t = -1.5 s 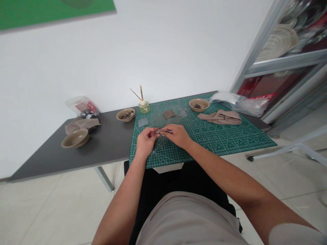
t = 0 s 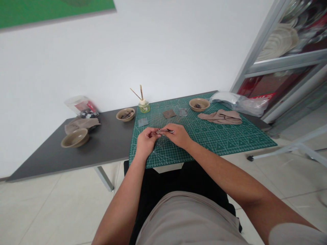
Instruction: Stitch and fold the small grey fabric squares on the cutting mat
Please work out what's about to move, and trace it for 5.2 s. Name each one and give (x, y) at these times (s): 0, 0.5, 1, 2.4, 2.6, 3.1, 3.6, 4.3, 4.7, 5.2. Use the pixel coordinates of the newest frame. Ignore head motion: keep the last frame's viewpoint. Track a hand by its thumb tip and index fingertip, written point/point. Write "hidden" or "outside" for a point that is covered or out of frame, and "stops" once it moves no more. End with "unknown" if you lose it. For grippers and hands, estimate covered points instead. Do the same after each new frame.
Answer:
left hand: (160, 135)/(159, 131) (160, 135)/(159, 131) (159, 135)/(159, 131) (154, 128)/(153, 126) (152, 127)/(151, 125) (154, 130)/(153, 127) (159, 135)/(163, 129) (162, 137)/(164, 134) (161, 138)/(163, 134) (159, 139)/(162, 133)
right hand: (160, 132)/(159, 133) (160, 133)/(159, 133) (160, 133)/(159, 134) (166, 127)/(166, 121) (163, 127)/(165, 117) (158, 132)/(157, 129) (166, 130)/(165, 129) (166, 135)/(167, 135) (165, 138)/(168, 138) (164, 138)/(168, 138)

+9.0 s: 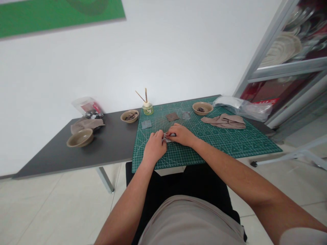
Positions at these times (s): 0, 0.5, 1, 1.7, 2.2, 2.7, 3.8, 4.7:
left hand: (163, 141)/(165, 140) (163, 141)/(165, 140) (163, 141)/(165, 140) (163, 141)/(165, 140) (166, 140)/(166, 139) (165, 141)/(166, 139) (165, 140)/(165, 130) (166, 137)/(166, 136)

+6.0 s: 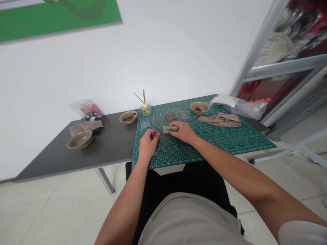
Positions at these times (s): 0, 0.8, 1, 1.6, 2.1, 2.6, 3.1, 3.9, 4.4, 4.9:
small grey fabric piece: (169, 129) (160, 135) stops
left hand: (158, 134)/(158, 134) (159, 135)/(158, 139) (158, 135)/(158, 137) (158, 135)/(157, 137) (157, 137)/(156, 139) stops
right hand: (170, 131)/(169, 130) (163, 137)/(155, 134) (163, 138)/(154, 133) (164, 138)/(156, 132) (163, 139)/(155, 133) (164, 138)/(155, 131) (164, 138)/(157, 131) (163, 140)/(154, 133) (163, 140)/(153, 134) (163, 138)/(156, 130)

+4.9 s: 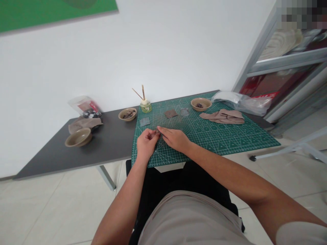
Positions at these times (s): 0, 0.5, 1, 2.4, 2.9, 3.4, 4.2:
small grey fabric piece: (158, 132) (157, 132) (156, 132) (157, 131) (161, 132) (165, 127) (164, 131)
left hand: (159, 133)/(156, 136) (157, 134)/(156, 136) (157, 134)/(155, 139) (158, 134)/(156, 138) (158, 134)/(155, 136) (158, 132)/(158, 128) (160, 135)/(161, 130)
right hand: (163, 136)/(156, 128) (163, 136)/(155, 129) (163, 138)/(153, 133) (164, 137)/(154, 131) (165, 135)/(156, 128) (167, 128)/(160, 125) (163, 132)/(159, 131)

